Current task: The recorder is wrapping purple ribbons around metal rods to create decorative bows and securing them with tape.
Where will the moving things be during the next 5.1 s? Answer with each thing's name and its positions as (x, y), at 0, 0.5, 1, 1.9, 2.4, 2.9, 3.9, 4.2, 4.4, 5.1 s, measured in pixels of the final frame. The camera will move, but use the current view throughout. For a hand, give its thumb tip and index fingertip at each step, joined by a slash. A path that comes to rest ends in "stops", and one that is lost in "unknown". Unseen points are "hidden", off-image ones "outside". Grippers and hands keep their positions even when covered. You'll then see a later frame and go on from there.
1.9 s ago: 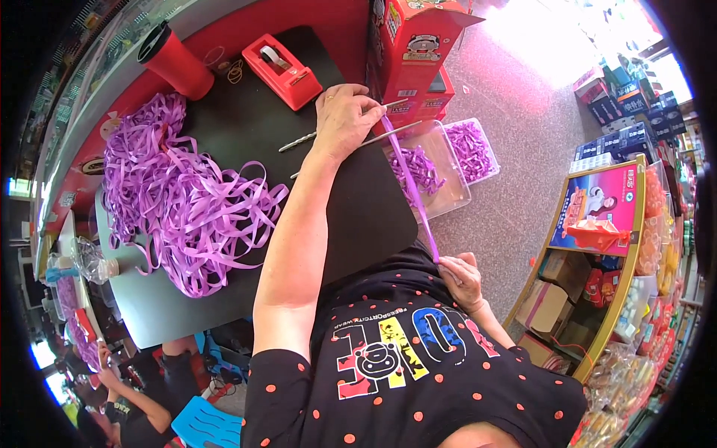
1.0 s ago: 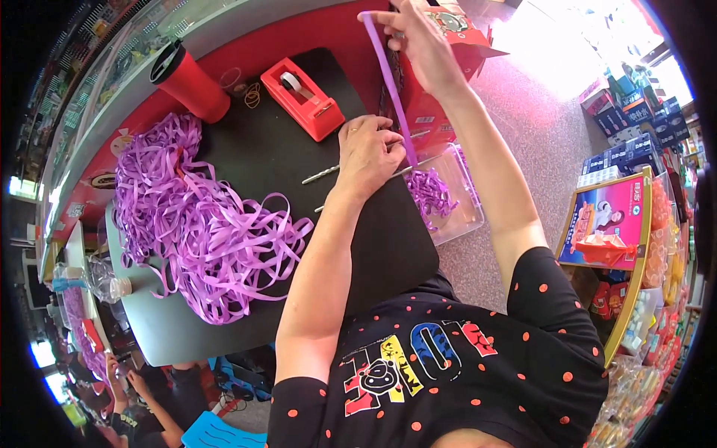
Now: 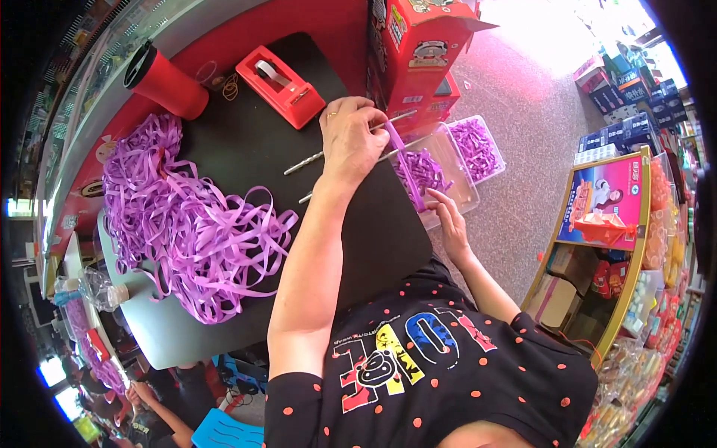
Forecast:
purple ribbon: (404, 166) (415, 177) (402, 143) (397, 146) (395, 137) stops
piece of clear tape: hidden hidden hidden hidden hidden hidden (293, 73) (292, 70) (304, 73) (317, 86)
left hand: (381, 132)/(383, 122) (380, 132)/(382, 122) (380, 131)/(381, 122) (383, 118)/(380, 101) (436, 189)/(451, 192) (392, 148)/(425, 136) (393, 154)/(412, 146) (391, 153)/(418, 147) unknown
right hand: (440, 205)/(430, 192) (462, 226)/(451, 207) (499, 119)/(457, 91) (428, 156)/(413, 156) (425, 135)/(412, 133) (434, 129)/(418, 130) (296, 70)/(308, 77) (295, 64)/(307, 69) (303, 69)/(314, 73) (318, 89)/(324, 92)

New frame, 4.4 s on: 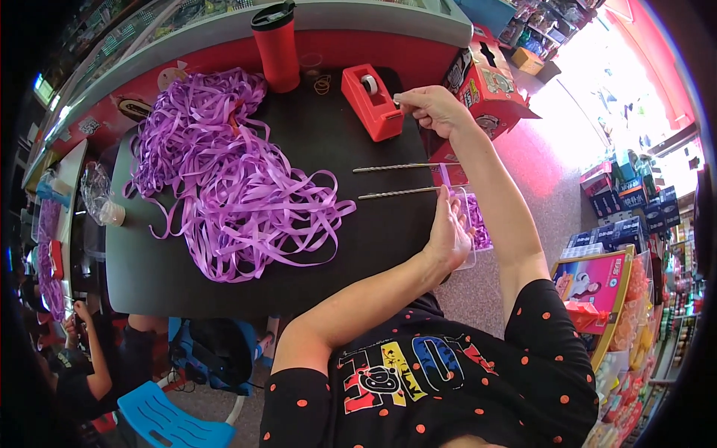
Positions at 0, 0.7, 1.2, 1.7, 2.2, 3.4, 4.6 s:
piece of clear tape: (395, 101) (396, 116) (406, 131) (466, 196) (463, 208) (443, 172) (437, 183)
right hand: (396, 97)/(402, 104) (397, 118)/(398, 122) (406, 130)/(413, 127) (473, 196)/(469, 193) (470, 217)/(467, 213) (446, 173)/(447, 174) (439, 184)/(427, 185)

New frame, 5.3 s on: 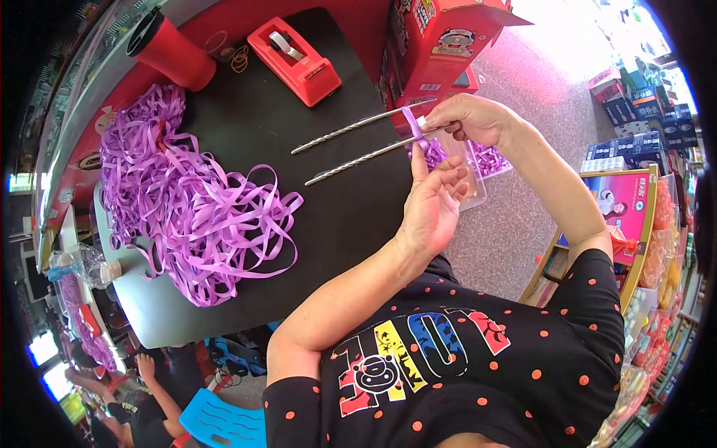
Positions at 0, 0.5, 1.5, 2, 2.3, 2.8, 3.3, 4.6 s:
purple ribbon: (414, 127) (414, 128) (414, 130) (413, 127) (416, 126) (438, 106) hidden hidden
left hand: (451, 174)/(416, 143) (451, 176)/(417, 143) (449, 176)/(421, 147) (452, 173)/(418, 143) (454, 170)/(422, 138) (353, 296)/(368, 250) (220, 225)/(214, 221) unknown
right hand: (428, 117)/(426, 127) (427, 121)/(426, 126) (410, 130)/(403, 139) (426, 126)/(417, 114) (440, 102)/(425, 90) (432, 101)/(428, 100) (467, 139)/(459, 138) (501, 175)/(491, 159)

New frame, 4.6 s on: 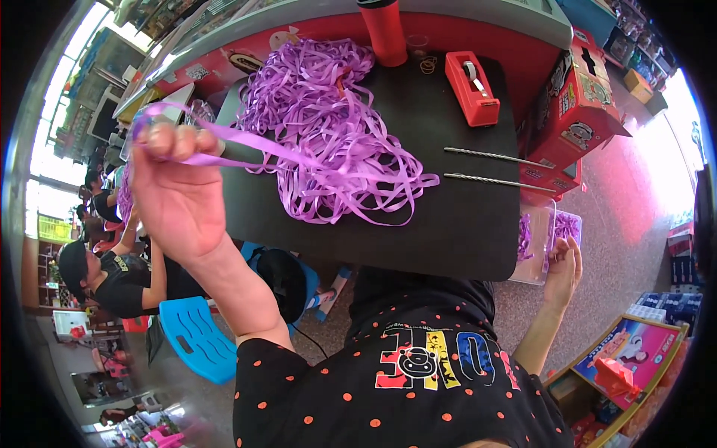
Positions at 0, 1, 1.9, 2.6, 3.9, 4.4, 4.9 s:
purple ribbon: (224, 137) (147, 262) (635, 238) (523, 183) (521, 181) (508, 204) (509, 205)
left hand: (132, 143)/(142, 126) (87, 281)/(77, 268) (616, 222)/(619, 219) (531, 160)/(526, 154) (524, 165)/(525, 162) stops
right hand: (571, 252)/(569, 236) (371, 168)/(349, 153) (641, 233)/(634, 229) (534, 175)/(526, 175) (519, 182)/(514, 173) (494, 236)/(494, 235) (496, 239)/(497, 238)

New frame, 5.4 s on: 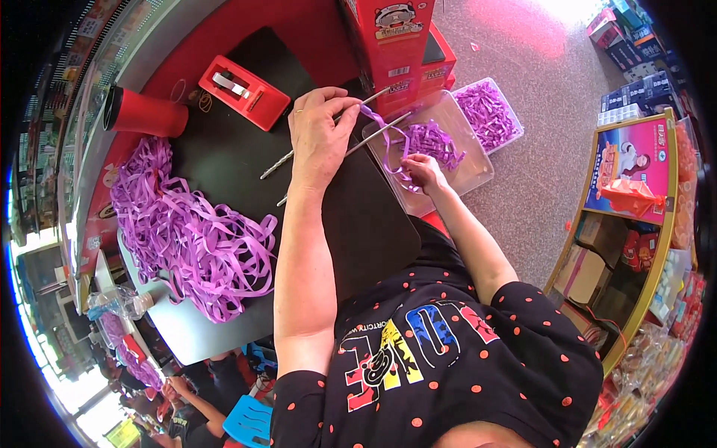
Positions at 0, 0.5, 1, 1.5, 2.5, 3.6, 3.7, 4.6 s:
purple ribbon: (389, 137) (382, 143) (401, 163) (417, 183) (324, 57) (398, 154) (404, 156) (383, 112)
right hand: (402, 160)/(401, 161) (406, 178)/(408, 172) (441, 232)/(442, 223) (465, 277)/(466, 272) outside (460, 189)/(443, 174) (473, 197)/(453, 174) (391, 79)/(377, 76)

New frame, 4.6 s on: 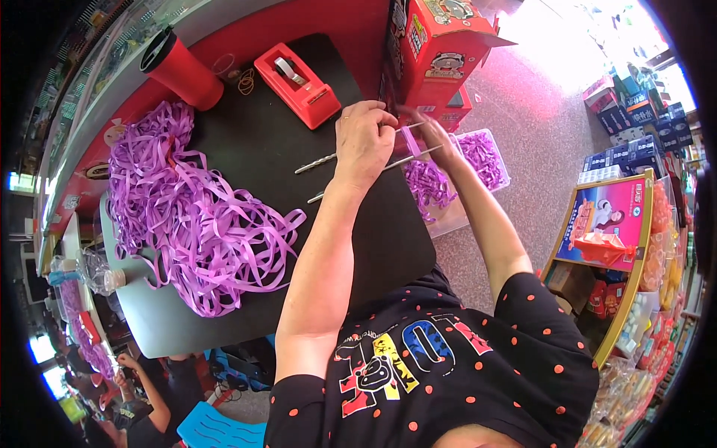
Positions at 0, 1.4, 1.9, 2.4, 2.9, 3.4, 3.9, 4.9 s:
piece of clear tape: hidden hidden hidden (307, 75) (317, 81) (334, 89) (407, 131) (447, 170)
left hand: (389, 128)/(394, 125) (406, 155)/(425, 152) (407, 154)/(430, 149) (412, 153)/(428, 147) (415, 151)/(432, 143) (417, 151)/(443, 139) (427, 158)/(432, 152) (446, 172)/(422, 151)
right hand: (420, 114)/(406, 108) (426, 117)/(422, 111) (313, 70)/(319, 79) (308, 71)/(320, 77) (329, 85)/(338, 90) (335, 91)/(341, 93) (413, 120)/(409, 128) (458, 173)/(455, 169)

